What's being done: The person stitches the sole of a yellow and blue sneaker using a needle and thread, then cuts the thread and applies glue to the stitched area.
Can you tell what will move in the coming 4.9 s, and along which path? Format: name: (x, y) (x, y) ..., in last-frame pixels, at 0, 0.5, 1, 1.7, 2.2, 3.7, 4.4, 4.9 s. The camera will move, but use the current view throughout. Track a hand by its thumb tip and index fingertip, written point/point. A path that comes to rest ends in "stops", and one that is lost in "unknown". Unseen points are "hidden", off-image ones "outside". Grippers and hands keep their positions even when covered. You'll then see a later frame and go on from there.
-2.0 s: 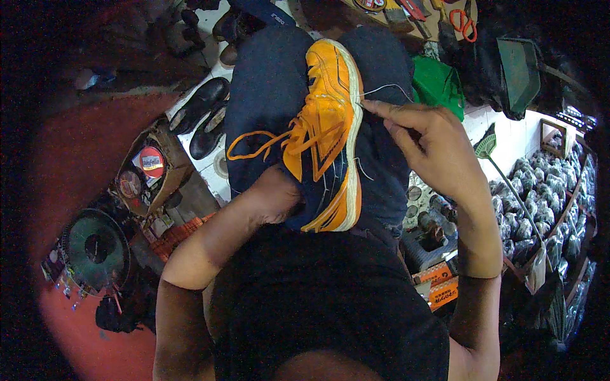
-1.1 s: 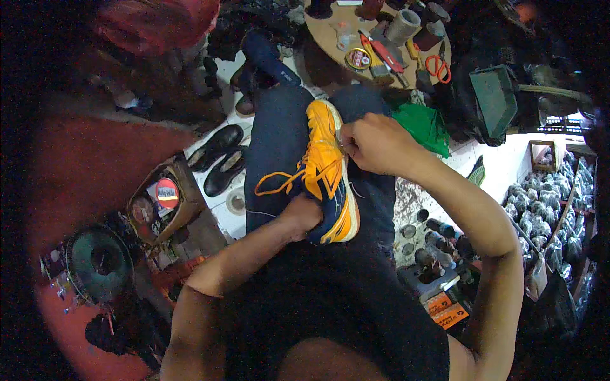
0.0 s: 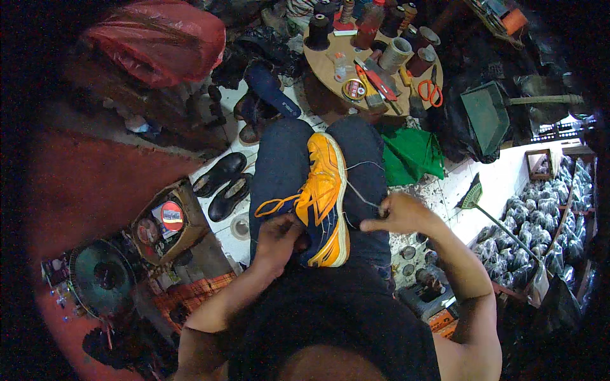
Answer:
yellow-handled stitching awl: (379, 208) (365, 167) (379, 182) (362, 191) (397, 180) hidden hidden hidden
white stitching thread: (362, 181) (352, 173) (348, 174) (337, 179) (359, 179) hidden hidden (339, 174)
left hand: (299, 222)/(304, 222) (285, 234)/(276, 250) (208, 227)/(212, 231) (246, 269)/(238, 280) (226, 237)/(218, 226) (325, 220)/(331, 211) (326, 217)/(330, 207) (322, 198)/(332, 196)
right hand: (363, 225)/(395, 220) (370, 205)/(383, 171) (367, 186)/(367, 164) (354, 159)/(342, 167) (389, 164)/(383, 160) (357, 186)/(356, 183) (347, 182)/(344, 179) (351, 175)/(350, 170)

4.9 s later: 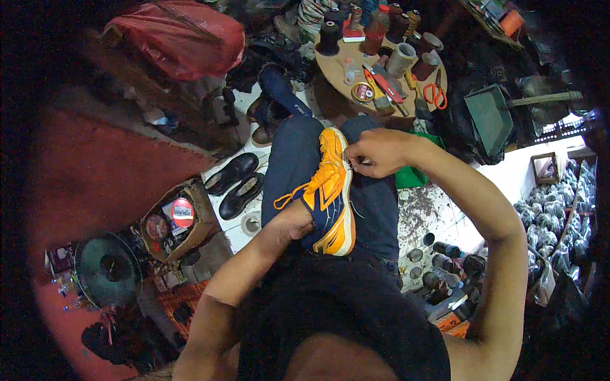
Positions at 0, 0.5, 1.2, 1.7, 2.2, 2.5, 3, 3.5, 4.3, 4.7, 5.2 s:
yellow-handled stitching awl: hidden (369, 176) (382, 173) (379, 182) (375, 180) (397, 173) (388, 182) (362, 162) (364, 172) (365, 172) (406, 166)
white stitching thread: (349, 168) (365, 169) (358, 174) (362, 172) (360, 174) (363, 164) (357, 173) (350, 170) (355, 171) (355, 172) (364, 168)
left hand: (333, 190)/(342, 189) (315, 202)/(325, 199) (287, 243)/(281, 251) (243, 207)/(248, 223) (274, 221)/(270, 230) (286, 225)/(281, 226) (303, 229)/(302, 225) (269, 248)/(261, 260) (185, 187)/(190, 192) (277, 248)/(271, 250) (262, 240)/(259, 240)
right hand: (360, 168)/(359, 164) (360, 187)/(386, 187) (377, 204)/(378, 188) (370, 219)/(381, 195) (370, 204)/(377, 190) (412, 142)/(390, 133) (373, 169)/(371, 167) (333, 189)/(355, 183) (342, 192)/(365, 186) (342, 190)/(368, 186) (383, 166)/(385, 154)

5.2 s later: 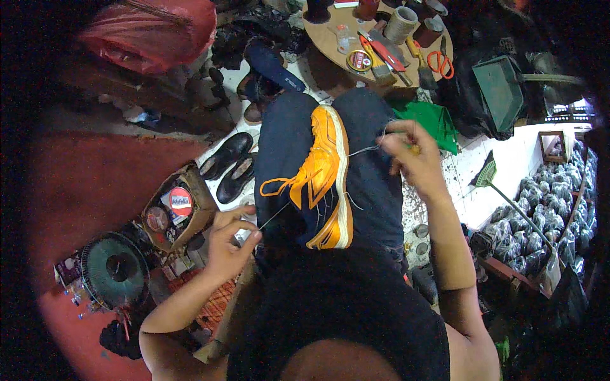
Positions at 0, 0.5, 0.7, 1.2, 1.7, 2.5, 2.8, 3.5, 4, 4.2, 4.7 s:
yellow and blue sneaker: (324, 178) (324, 178) (324, 178) (332, 177) (329, 177) (321, 187) (321, 187) (319, 186) (319, 186) (318, 185) (313, 185)
yellow-handled stitching awl: (412, 148) (359, 175) (360, 175) (352, 162) (350, 153) (350, 169) (384, 186) (375, 165) (379, 162) (398, 179) (368, 190)
white stitching thread: (363, 150) (371, 151) (371, 151) (366, 151) (348, 156) (369, 150) (366, 158) (354, 165) (354, 166) (361, 158) (348, 168)
left hand: (256, 234)/(254, 234) (293, 226)/(301, 225) (301, 216)/(314, 206) (325, 212)/(334, 191) (324, 203)/(329, 186) (301, 207)/(311, 194) (293, 213)/(295, 213) (236, 215)/(238, 226) (281, 221)/(280, 213) (298, 223)/(297, 217) (296, 219)/(296, 216)
right hand: (384, 148)/(387, 133) (366, 185)/(355, 165) (366, 185)/(354, 166) (371, 169)/(360, 162) (356, 163)/(357, 160) (355, 177)/(360, 165) (369, 206)/(399, 202) (368, 214)/(394, 182) (415, 178)/(387, 167) (417, 154)/(395, 128) (381, 149)/(362, 155)

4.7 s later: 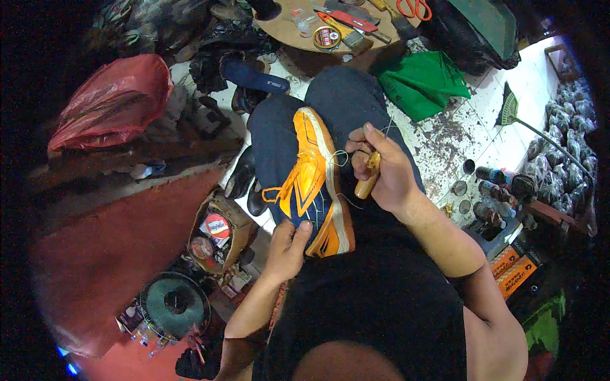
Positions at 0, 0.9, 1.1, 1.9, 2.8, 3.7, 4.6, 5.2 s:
yellow-handled stitching awl: (369, 173) (351, 144) (345, 162) (406, 170) (441, 88) (350, 156) (362, 151) (351, 161)
white stitching thread: (341, 157) (342, 156) (339, 162) (351, 161) (361, 130) (345, 157) (348, 145) (352, 145)
left hand: (307, 222)/(311, 217) (307, 223)/(313, 216) (308, 223)/(313, 215) (312, 223)/(311, 220) (312, 221)/(311, 221) (306, 223)/(312, 222) (231, 240)/(236, 241) (286, 223)/(289, 222)
right hand: (369, 125)/(352, 138) (367, 149)/(370, 142) (357, 161)/(361, 152) (377, 172)/(380, 154) (457, 53)/(431, 51) (363, 155)/(366, 146) (373, 158)/(378, 151) (366, 160)/(371, 156)

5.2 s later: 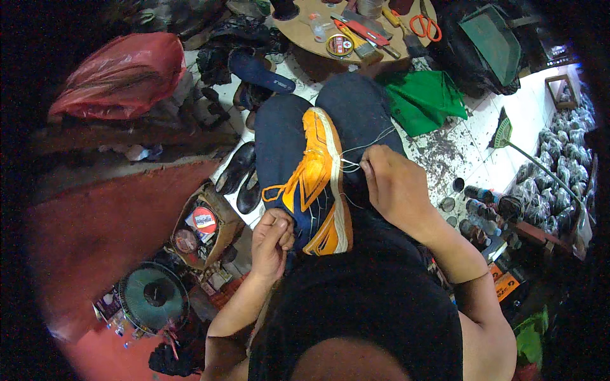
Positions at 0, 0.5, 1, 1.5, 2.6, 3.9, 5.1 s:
yellow-handled stitching awl: (355, 165) (383, 166) (359, 164) (360, 170) (372, 168) (402, 182) (387, 175)
white stitching thread: (357, 150) (352, 145) (353, 156) (353, 161) (355, 155) (368, 163) (355, 149)
left hand: (283, 221)/(286, 220) (314, 220)/(316, 210) (310, 217)/(316, 206) (311, 217)/(317, 206) (305, 212)/(312, 198) (291, 231)/(289, 251) (295, 229)/(292, 223)
right hand: (369, 165)/(374, 162) (379, 138)/(362, 144) (369, 170)/(369, 169) (369, 176)/(371, 173) (352, 170)/(356, 162) (411, 137)/(409, 149) (373, 142)/(363, 145)

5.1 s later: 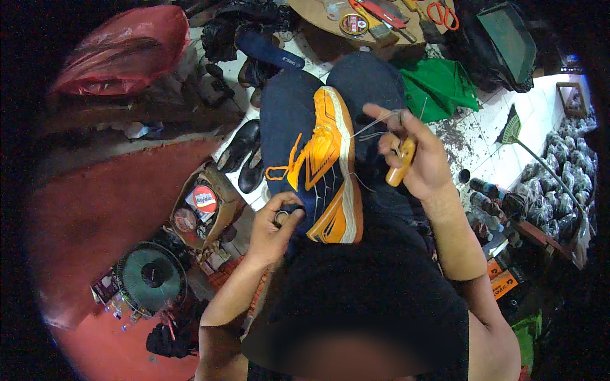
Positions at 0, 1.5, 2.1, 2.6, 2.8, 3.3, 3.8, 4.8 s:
yellow and blue sneaker: (326, 167) (327, 169) (331, 167) (344, 165) stops
yellow-handled stitching awl: (402, 159) (370, 130) (409, 156) (417, 158) (416, 156) (399, 124) (390, 125) (392, 132)
white stitching thread: (369, 130) (354, 148) (365, 143) (377, 140) (376, 140) hidden hidden hidden
left hand: (300, 211)/(297, 204) (301, 223)/(294, 244) (313, 209)/(321, 187) (356, 186)/(360, 174) (355, 184)/(358, 171) (355, 185)/(358, 176) (336, 208)/(337, 206) (327, 209)/(328, 205)
right hand: (390, 124)/(378, 126) (347, 163)/(378, 156) (375, 149)/(370, 136) (393, 131)/(385, 136) (389, 127)/(384, 136) (364, 134)/(371, 146) (363, 138)/(378, 151) (360, 152)/(391, 155)

